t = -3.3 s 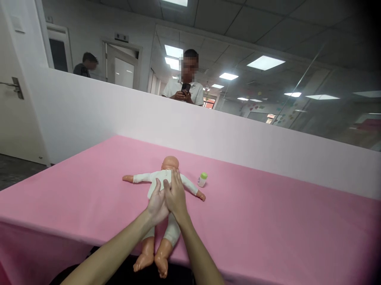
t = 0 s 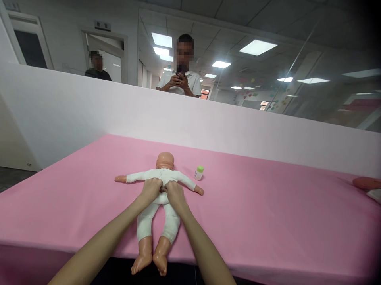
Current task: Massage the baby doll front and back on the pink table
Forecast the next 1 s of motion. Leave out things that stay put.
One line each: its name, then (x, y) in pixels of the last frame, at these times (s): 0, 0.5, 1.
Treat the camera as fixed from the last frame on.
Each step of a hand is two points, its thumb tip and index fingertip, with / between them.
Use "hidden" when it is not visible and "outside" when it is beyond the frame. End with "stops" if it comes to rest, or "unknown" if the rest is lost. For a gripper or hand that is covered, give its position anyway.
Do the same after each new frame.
left hand: (167, 186)/(158, 192) (163, 198)/(158, 201) (157, 174)/(157, 179)
right hand: (162, 186)/(164, 194) (167, 196)/(167, 203) (170, 177)/(167, 179)

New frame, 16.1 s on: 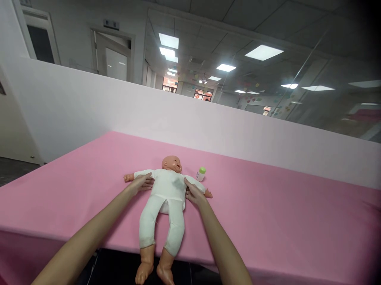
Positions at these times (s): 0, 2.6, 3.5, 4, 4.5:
left hand: (155, 172)/(156, 181) (191, 160)/(197, 168) (174, 147)/(189, 149) unknown
right hand: (183, 178)/(180, 182) (205, 170)/(201, 164) (179, 156)/(182, 146) (162, 163)/(175, 145) unknown

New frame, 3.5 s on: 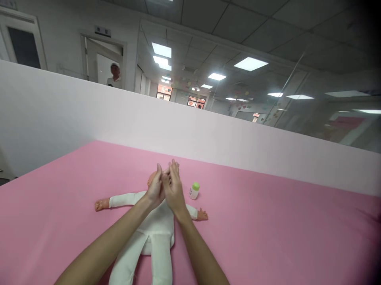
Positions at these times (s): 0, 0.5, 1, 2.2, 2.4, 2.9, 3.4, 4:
right hand: (165, 175)/(169, 160) (141, 187)/(159, 161) unknown

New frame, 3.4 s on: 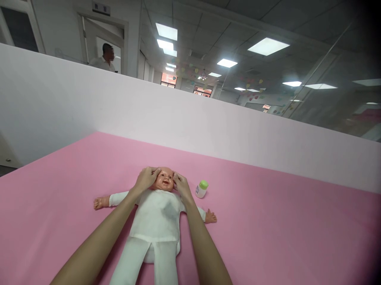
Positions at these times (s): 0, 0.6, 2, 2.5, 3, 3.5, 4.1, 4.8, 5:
baby doll in white outfit: (157, 224) (157, 224) (156, 224) (155, 222) (155, 220) (154, 227) (153, 227) (152, 231) (152, 231)
left hand: (161, 168)/(159, 179) (159, 182)/(161, 177) (150, 176)/(150, 180) (141, 200)/(141, 187) (108, 206)/(104, 206) (117, 188)/(115, 186) (149, 214)/(151, 217) (122, 188)/(119, 186) (147, 204)/(146, 202)
right hand: (173, 172)/(169, 173) (170, 184)/(169, 170) (168, 189)/(167, 178) (175, 203)/(177, 202) (209, 215)/(208, 216) unknown

